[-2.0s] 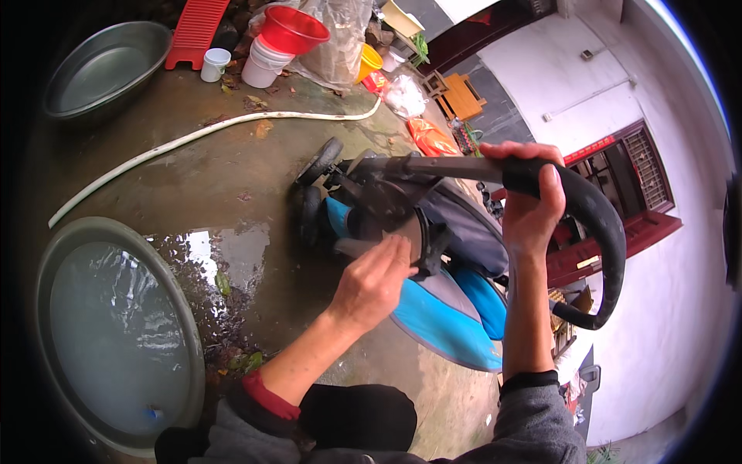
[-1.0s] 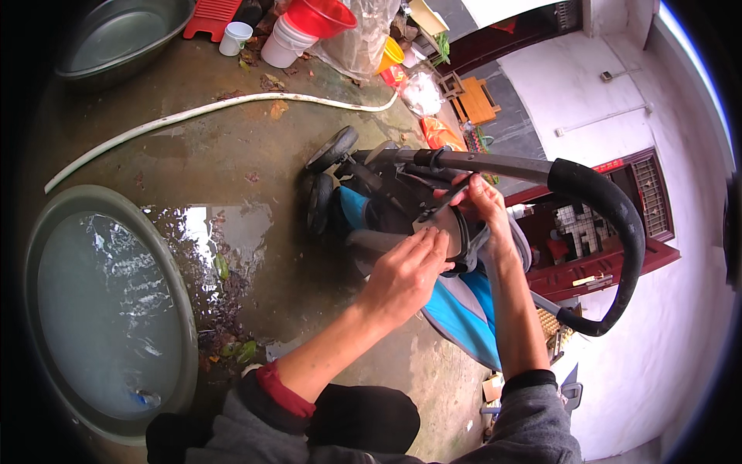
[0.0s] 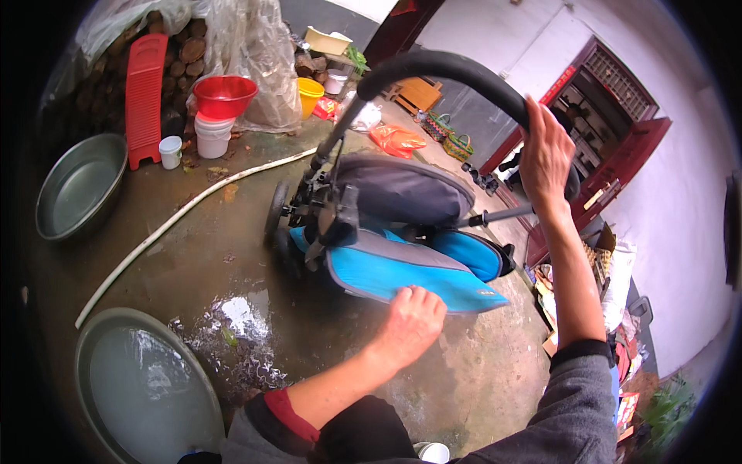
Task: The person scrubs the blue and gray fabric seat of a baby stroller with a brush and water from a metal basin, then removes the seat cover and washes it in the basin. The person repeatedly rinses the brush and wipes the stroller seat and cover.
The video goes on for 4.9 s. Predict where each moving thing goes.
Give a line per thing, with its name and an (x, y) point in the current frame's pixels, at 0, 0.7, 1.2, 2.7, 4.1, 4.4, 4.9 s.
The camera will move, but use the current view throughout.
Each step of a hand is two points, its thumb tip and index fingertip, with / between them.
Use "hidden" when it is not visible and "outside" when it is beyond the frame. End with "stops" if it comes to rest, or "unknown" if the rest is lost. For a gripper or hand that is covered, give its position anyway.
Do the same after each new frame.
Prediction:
blue and gray baby stroller: (388, 238) (381, 240) (356, 235) (357, 221) (374, 198) (360, 189) (366, 184)
left hand: (441, 319)/(436, 309) (364, 385)/(368, 373) (223, 269)/(223, 269) (310, 333)/(311, 327) (335, 301)/(338, 299) (284, 275)/(289, 269) (298, 260)/(304, 251)
right hand: (527, 130)/(530, 98) (533, 34)/(531, 2) (566, 76)/(551, 41) (582, 86)/(595, 74) (427, 247)/(442, 229) (405, 238)/(425, 215) (430, 221)/(426, 202)

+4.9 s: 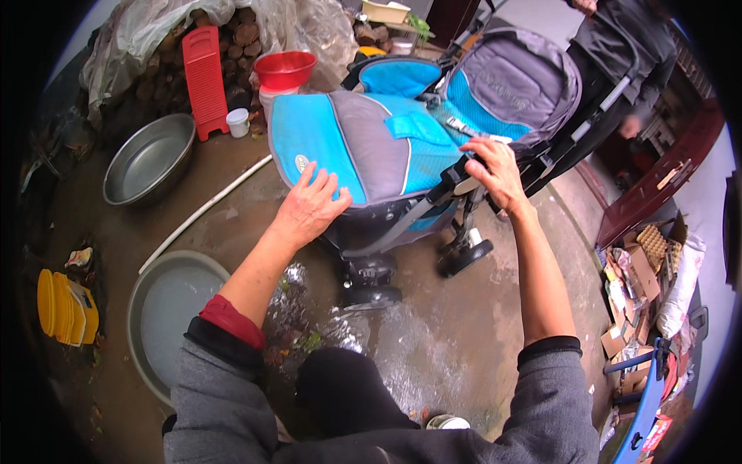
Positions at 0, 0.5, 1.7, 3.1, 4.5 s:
blue and gray baby stroller: (423, 142) (415, 138) (385, 136) (394, 159) (394, 159)
left hand: (334, 202)/(340, 194) (270, 208)/(286, 186) (245, 347)/(234, 333) (192, 286)/(184, 271) (223, 373)/(206, 358)
right hand: (465, 167)/(466, 150) (400, 186)/(418, 156) (427, 173)/(461, 141) (466, 440)/(468, 444) (415, 382)/(415, 375)

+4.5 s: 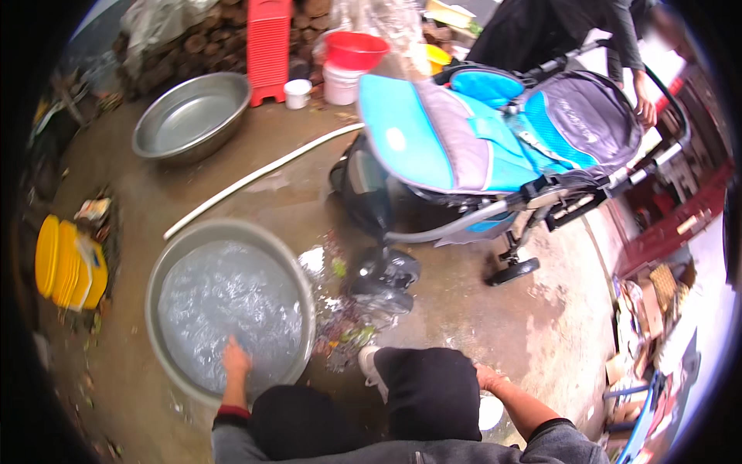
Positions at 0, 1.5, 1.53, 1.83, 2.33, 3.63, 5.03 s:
blue and gray baby stroller: (499, 151) (514, 146) (515, 144) (512, 144) (513, 145) (510, 150) (504, 169)
blue scrub brush: hidden (471, 119) (473, 114) (483, 174) (493, 149) (407, 118) (434, 164)
left hand: (253, 355)/(234, 336) (467, 150)/(478, 133) (471, 140)/(479, 122) (478, 173)/(487, 160) (489, 162)/(497, 153) (416, 135)/(411, 119) (429, 169)/(438, 140)
right hand: (463, 379)/(460, 372) (546, 174)/(547, 183) (546, 174)/(547, 182) (547, 175)/(546, 181) (550, 178)/(547, 181) (542, 196)/(547, 203) (456, 193)/(472, 174)

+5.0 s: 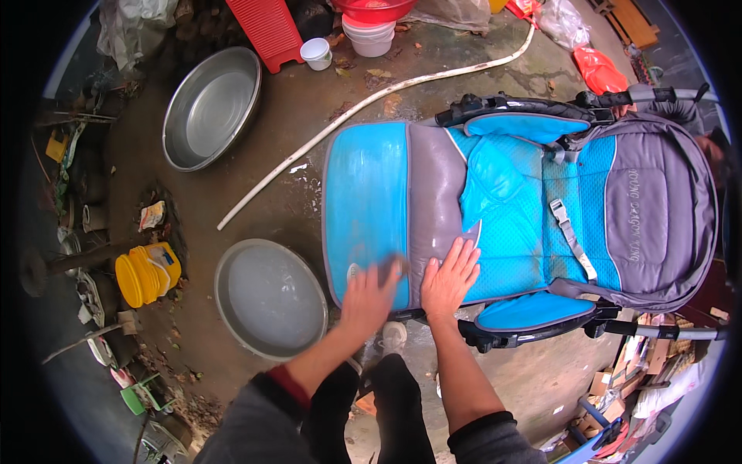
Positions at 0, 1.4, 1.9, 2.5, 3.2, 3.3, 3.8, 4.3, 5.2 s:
blue and gray baby stroller: (522, 218) (495, 209) (522, 223) (540, 220) (535, 219) stops
blue scrub brush: (390, 271) (267, 312) (309, 281) (352, 241) (532, 203) (528, 264) (518, 234) (560, 172) (539, 279)
left hand: (390, 266)/(403, 238) (266, 309)/(260, 310) (299, 272)/(314, 264) (357, 261)/(346, 237) (528, 230)/(538, 200) (525, 252)/(540, 226) (512, 243)/(530, 226) (555, 220)/(559, 190) (546, 260)/(551, 238)
right hand: (436, 260)/(462, 240) (471, 262)/(488, 241) (459, 261)/(482, 241) (527, 315)/(529, 315) (524, 326)/(531, 333) stops

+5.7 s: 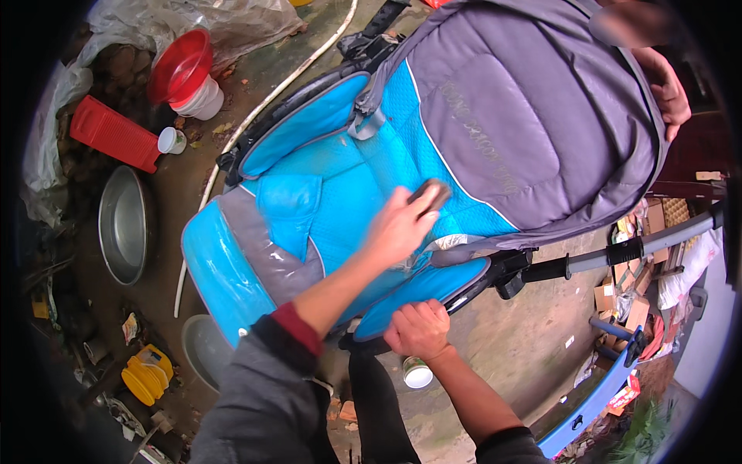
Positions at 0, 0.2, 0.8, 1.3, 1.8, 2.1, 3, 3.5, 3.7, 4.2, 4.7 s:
blue and gray baby stroller: (359, 203) (361, 205) (366, 202) (354, 198) (350, 205) (355, 207) (352, 212) (328, 218) stops
blue scrub brush: (428, 198) (386, 258) (422, 214) (373, 230) (315, 282) (330, 288) (315, 317) (317, 315) (271, 328) (264, 280) (252, 322)
left hand: (425, 242)/(430, 212) (395, 270)/(409, 247) (403, 245)/(414, 219) (353, 229)/(360, 211) (313, 273)/(326, 248) (321, 287)/(327, 263) (313, 315)/(313, 290) (315, 333)/(301, 311) (270, 341)/(251, 326) (271, 291)/(258, 264) (251, 325)/(241, 304)
right hand: (397, 322)/(405, 327) (396, 323)/(404, 328) (389, 321)/(394, 319) (388, 322)/(396, 320) (393, 318)/(397, 315) (399, 318)/(402, 314) (401, 319)/(404, 317) (291, 222)/(300, 206) (294, 305)/(280, 285) (300, 337)/(299, 308) (315, 330)/(312, 304)

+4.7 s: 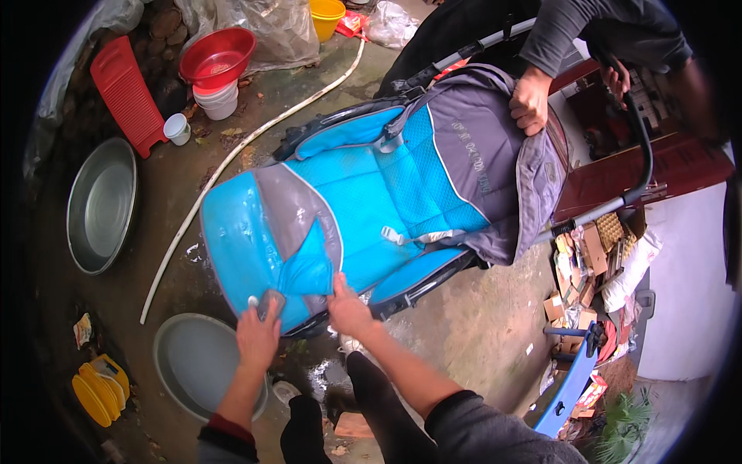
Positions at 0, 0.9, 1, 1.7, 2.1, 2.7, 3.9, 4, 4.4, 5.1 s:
blue scrub brush: (270, 307) (245, 454) (249, 447) (211, 389) (226, 359) (256, 305) (246, 395) hidden hidden hidden
left hand: (277, 305)/(273, 279) (241, 450)/(243, 450) (246, 444)/(246, 443) (220, 394)/(204, 393) (224, 362)/(226, 353) (247, 300)/(243, 282) (228, 374)/(211, 370) (263, 366)/(248, 356) (311, 361)/(302, 325) (222, 298)/(209, 284)
right hand: (336, 314)/(333, 289) (401, 393)/(402, 389) (402, 391)/(404, 387) (384, 395)/(388, 394) (367, 371)/(370, 368) (359, 350)/(356, 345) (415, 373)/(415, 366) (414, 367)/(414, 360) (310, 350)/(309, 319) (209, 247)/(204, 233)

